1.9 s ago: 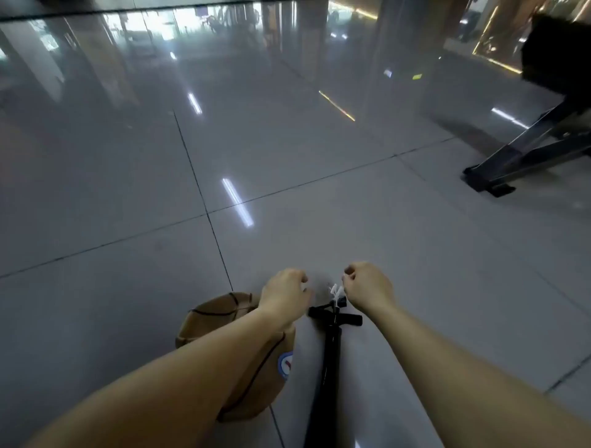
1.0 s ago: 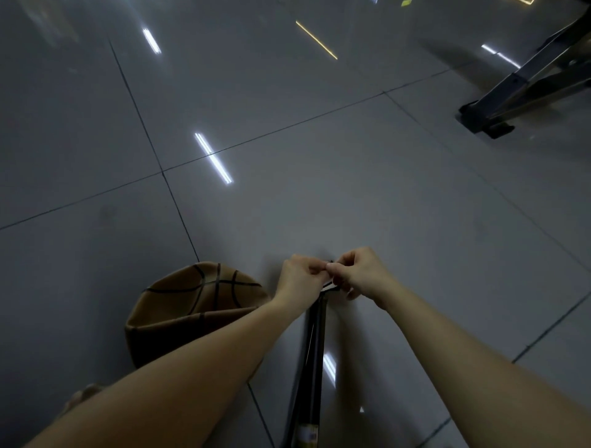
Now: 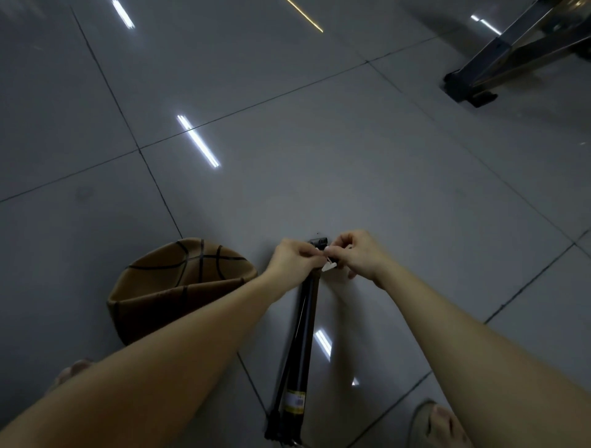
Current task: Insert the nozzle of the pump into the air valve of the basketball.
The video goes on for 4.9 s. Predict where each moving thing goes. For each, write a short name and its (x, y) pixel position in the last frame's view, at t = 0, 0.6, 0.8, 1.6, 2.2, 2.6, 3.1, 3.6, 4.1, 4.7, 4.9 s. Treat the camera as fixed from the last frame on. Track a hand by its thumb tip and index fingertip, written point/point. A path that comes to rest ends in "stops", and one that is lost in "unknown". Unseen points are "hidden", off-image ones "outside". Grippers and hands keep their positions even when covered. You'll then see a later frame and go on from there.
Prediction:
deflated brown basketball: (182, 297) (182, 297) (183, 313) (181, 310) (189, 310) (195, 310) (199, 309) (202, 310) (200, 310) (194, 297) (190, 299)
thin metal inflation needle: (326, 254) (283, 235) (262, 243) (193, 277) (201, 282) (208, 282) (210, 280) (215, 277) (212, 279) hidden hidden
left hand: (323, 260)/(324, 258) (253, 226)/(250, 226) (209, 290)/(212, 267) (181, 310)/(175, 290) (197, 292)/(185, 293) (206, 291)/(195, 295) (214, 291)/(201, 289) (216, 291)/(208, 290) (215, 291)/(207, 288) (207, 271)/(193, 268) (200, 280)/(195, 276)
right hand: (329, 249)/(331, 256) (288, 226)/(292, 237) (266, 235)/(268, 243) (200, 268)/(198, 273) (208, 278)/(205, 278) (214, 274)/(210, 276) (214, 270)/(210, 275) (220, 267)/(216, 270) (215, 271)/(211, 274) (204, 253)/(213, 255) (193, 264)/(208, 267)

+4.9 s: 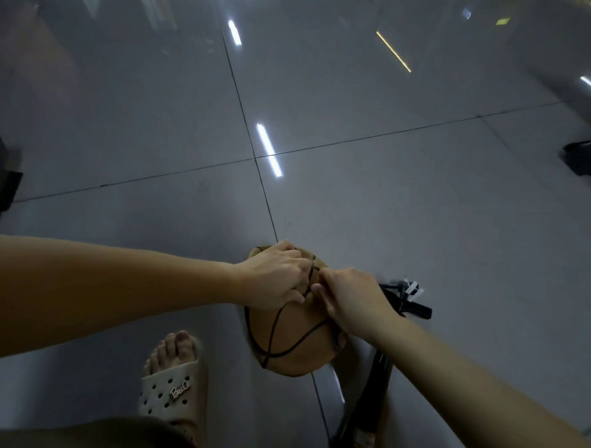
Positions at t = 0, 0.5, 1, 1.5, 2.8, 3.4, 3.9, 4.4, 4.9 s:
left hand: (310, 295)/(302, 290) (311, 310)/(309, 299) (325, 304)/(318, 299) (325, 302)/(319, 297) (313, 299)/(310, 302) (308, 298)/(305, 302) (324, 305)/(313, 301) (317, 304)/(309, 301) (318, 301)/(316, 301)
right hand: (312, 280)/(324, 287) (312, 299)/(319, 307) (325, 286)/(336, 300) (320, 289)/(325, 299) (321, 294)/(324, 308) (321, 296)/(322, 304) (323, 303)/(324, 293) (323, 297)/(322, 303) (318, 286)/(322, 300)

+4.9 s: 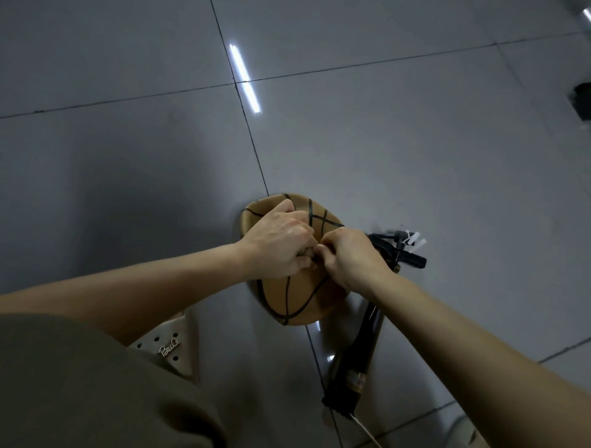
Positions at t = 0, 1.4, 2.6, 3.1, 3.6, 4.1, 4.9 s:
deflated brown basketball: (295, 260) (295, 262) (319, 254) (325, 262) (325, 262) (325, 262) (318, 262)
black hand pump with hose: (369, 327) (369, 327) (373, 329) (401, 353) (418, 368) (422, 358) (419, 362)
left hand: (315, 256)/(312, 256) (321, 259)/(309, 252) (337, 252)/(328, 230) (413, 261)/(428, 235) (449, 287)/(453, 270) (408, 255)/(400, 254) (338, 239)/(331, 227)
right hand: (314, 240)/(318, 255) (320, 256)/(320, 248) (399, 274)/(405, 272) (404, 284)/(410, 278) (427, 300)/(412, 298) (451, 326)/(437, 321) (388, 232)/(371, 258)

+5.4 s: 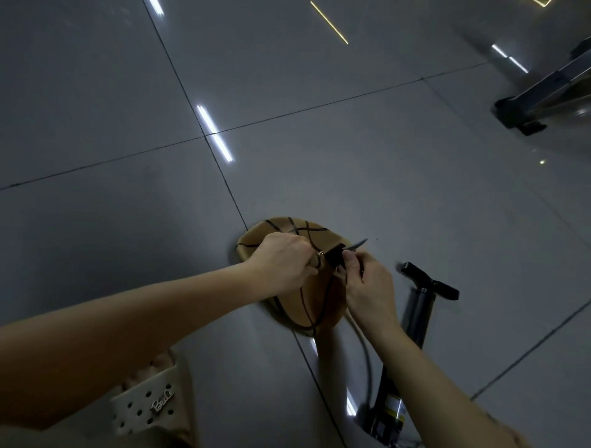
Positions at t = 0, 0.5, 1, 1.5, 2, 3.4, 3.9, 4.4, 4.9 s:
deflated brown basketball: (297, 275) (300, 295) (303, 295) (301, 298) (302, 301) (297, 294) (301, 294) (306, 295) (307, 294)
black hand pump with hose: (409, 356) (412, 352) (413, 350) (410, 345) stops
thin metal inflation needle: (320, 255) (330, 259) (335, 257) hidden hidden hidden hidden hidden hidden
left hand: (319, 264)/(307, 261) (321, 273)/(307, 260) (330, 274)/(305, 264) (328, 276)/(303, 267) (326, 279)/(327, 260) (323, 276)/(335, 254) (324, 276)/(345, 242) (331, 275)/(345, 239) (330, 274)/(344, 242)
right hand: (347, 249)/(338, 260) (360, 244)/(361, 278) (362, 238)/(365, 269) (351, 241)/(360, 272) (345, 244)/(355, 272) (339, 270)/(341, 234) (341, 272)/(345, 237) (351, 269)/(351, 230) (348, 272)/(353, 230)

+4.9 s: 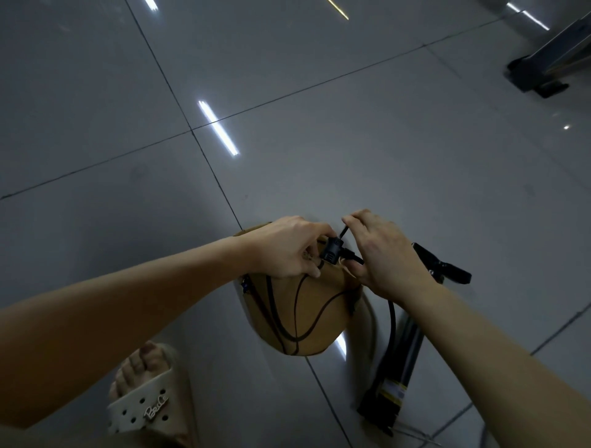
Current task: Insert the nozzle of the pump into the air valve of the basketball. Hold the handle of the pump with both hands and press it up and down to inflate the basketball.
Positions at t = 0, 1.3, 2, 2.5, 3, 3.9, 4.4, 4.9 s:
deflated brown basketball: (298, 291) (299, 293) (299, 292) (300, 292) (297, 299) (296, 329) stops
black hand pump with hose: (409, 339) (410, 338) (410, 340) (412, 338) (410, 344) (433, 375) (435, 345) (482, 431)
left hand: (323, 268)/(337, 232) (325, 271)/(339, 231) (325, 273)/(337, 232) (326, 271)/(336, 239) (321, 282)/(337, 236) (479, 293)/(434, 280) (516, 268)/(479, 260) (565, 362)/(515, 332)
right hand: (344, 264)/(346, 218) (346, 263)/(345, 234) (351, 259)/(351, 245) (348, 257)/(351, 250) (413, 269)/(437, 269) (403, 370)/(437, 350) (421, 422)/(413, 402) (543, 335)/(502, 342)

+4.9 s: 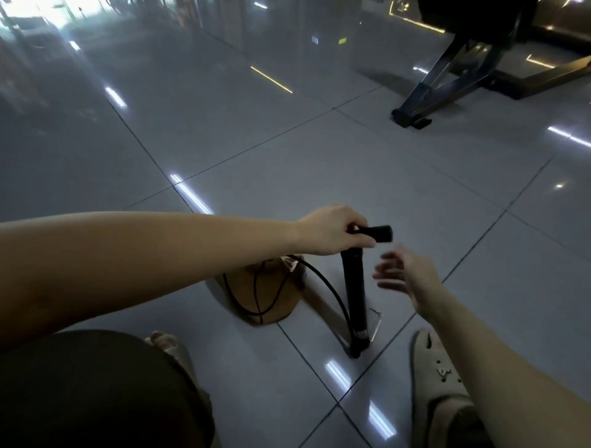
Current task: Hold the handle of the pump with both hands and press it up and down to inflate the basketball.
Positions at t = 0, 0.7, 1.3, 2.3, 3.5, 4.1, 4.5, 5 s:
deflated brown basketball: (260, 279) (256, 276) (255, 275) (252, 274) (259, 302) stops
black hand pump with hose: (356, 291) (350, 311) (326, 316) (321, 314) (338, 306) stops
left hand: (374, 238)/(362, 238) (279, 258)/(277, 245) (268, 266)/(265, 262) (267, 268)/(262, 254) (268, 292)/(260, 290) (271, 292)/(264, 289) (272, 294)/(266, 288) (274, 292)/(278, 261)
right hand: (393, 248)/(379, 261) (338, 258)/(346, 251) (277, 250)/(285, 251) (267, 251)/(274, 253) (272, 268)/(273, 244) (276, 269)/(275, 245) stops

